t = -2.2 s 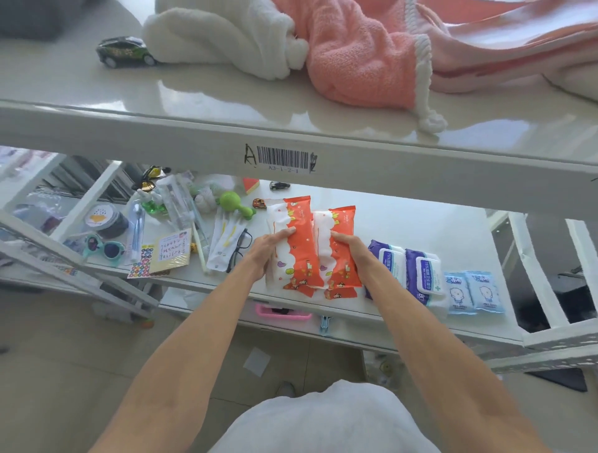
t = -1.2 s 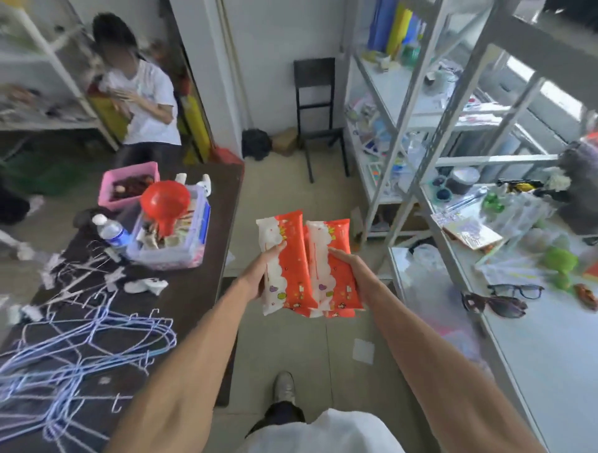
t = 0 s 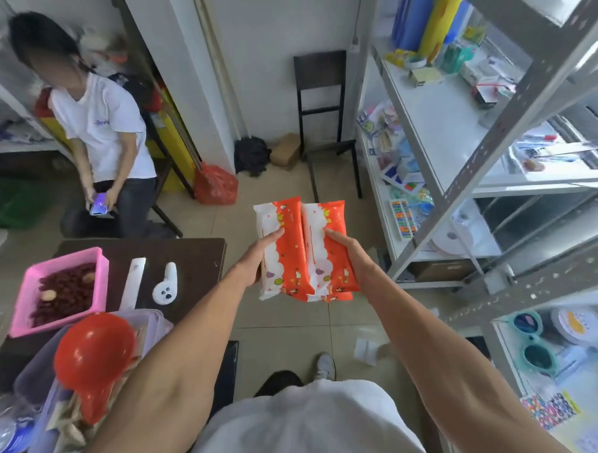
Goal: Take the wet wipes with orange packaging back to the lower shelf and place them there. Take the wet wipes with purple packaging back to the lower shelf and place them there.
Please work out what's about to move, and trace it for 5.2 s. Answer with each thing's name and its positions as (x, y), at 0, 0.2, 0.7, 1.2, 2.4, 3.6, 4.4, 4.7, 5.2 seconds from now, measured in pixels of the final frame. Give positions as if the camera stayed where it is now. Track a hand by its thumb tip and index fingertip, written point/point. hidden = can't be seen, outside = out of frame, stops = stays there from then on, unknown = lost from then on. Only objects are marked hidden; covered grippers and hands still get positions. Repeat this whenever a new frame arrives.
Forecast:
orange wet wipe packs: (306, 250) (307, 220) (299, 150) (338, 108) (432, 104) (444, 104) stops
left hand: (287, 232)/(294, 242) (290, 202)/(295, 214) (288, 134)/(291, 148) (330, 94)/(332, 106) (454, 72)/(450, 82) (359, 195)/(364, 208) (351, 381)/(356, 382) outside outside
right hand: (324, 235)/(315, 247) (323, 204)/(316, 216) (310, 132)/(307, 148) (353, 98)/(346, 108) (463, 106)/(461, 126) (307, 215)/(304, 225) (265, 390)/(262, 397) outside outside

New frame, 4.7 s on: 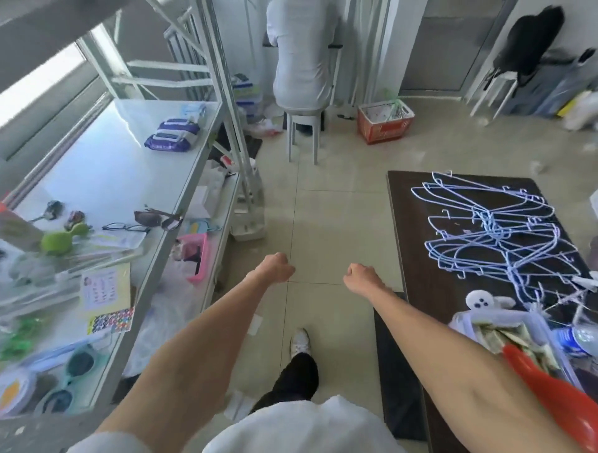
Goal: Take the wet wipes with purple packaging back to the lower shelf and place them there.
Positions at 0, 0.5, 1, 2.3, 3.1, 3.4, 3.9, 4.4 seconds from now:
purple wet wipe packs: (173, 135) (173, 135) (173, 135) (179, 157) (334, 314) (333, 390) outside outside
left hand: (288, 271)/(283, 273) (285, 176)/(280, 179) (253, 124)/(253, 129) (182, 157)/(182, 171) (348, 302)/(354, 329) (354, 390)/(362, 408) outside outside
right hand: (348, 277)/(351, 276) (322, 175)/(324, 178) (263, 122)/(263, 126) (184, 140)/(178, 160) (321, 312)/(326, 317) (322, 394)/(323, 404) outside outside

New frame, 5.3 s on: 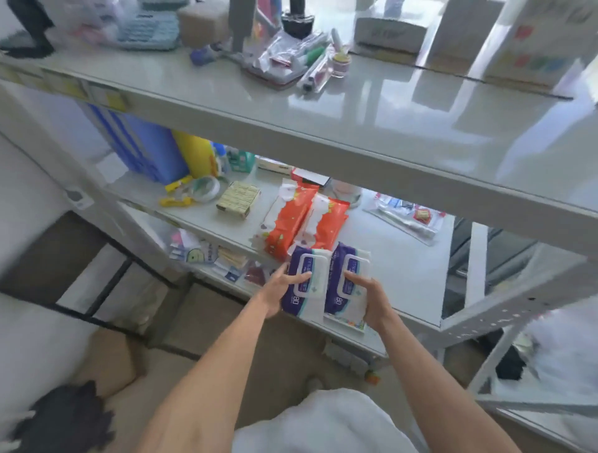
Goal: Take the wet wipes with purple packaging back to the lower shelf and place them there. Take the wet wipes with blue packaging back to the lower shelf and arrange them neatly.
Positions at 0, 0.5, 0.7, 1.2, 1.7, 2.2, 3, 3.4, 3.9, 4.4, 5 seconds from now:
purple wet wipe packs: (326, 284) (371, 256) (369, 254) (362, 252) stops
left hand: (312, 279)/(310, 270) (365, 246)/(359, 243) (352, 246)/(357, 216) (386, 271)/(386, 276) outside outside outside outside outside outside outside
right hand: (340, 278)/(337, 274) (385, 250)/(392, 260) (387, 246)/(402, 258) (405, 270)/(406, 275) outside outside outside outside outside outside outside

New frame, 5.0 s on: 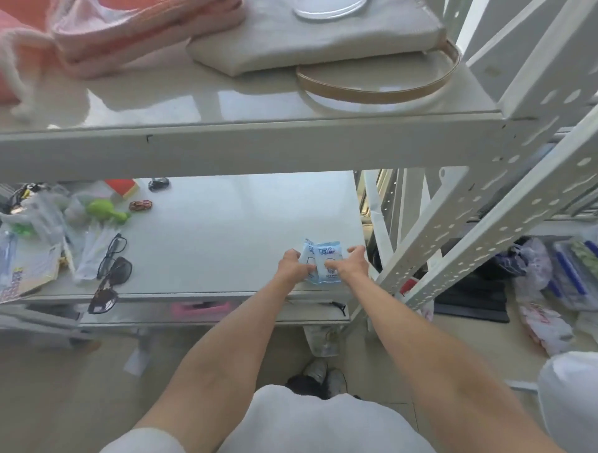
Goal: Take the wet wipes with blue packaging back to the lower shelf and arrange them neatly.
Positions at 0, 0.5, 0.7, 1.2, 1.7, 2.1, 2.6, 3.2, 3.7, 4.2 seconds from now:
light blue wet wipe packs: (322, 261) (217, 302) (132, 361) outside outside outside outside outside outside outside
left hand: (315, 269)/(302, 261) (210, 308)/(202, 306) (124, 367)/(110, 374) outside outside outside outside outside outside outside
right hand: (326, 263)/(347, 253) (223, 305)/(220, 301) (130, 366)/(126, 360) outside outside outside outside outside outside outside

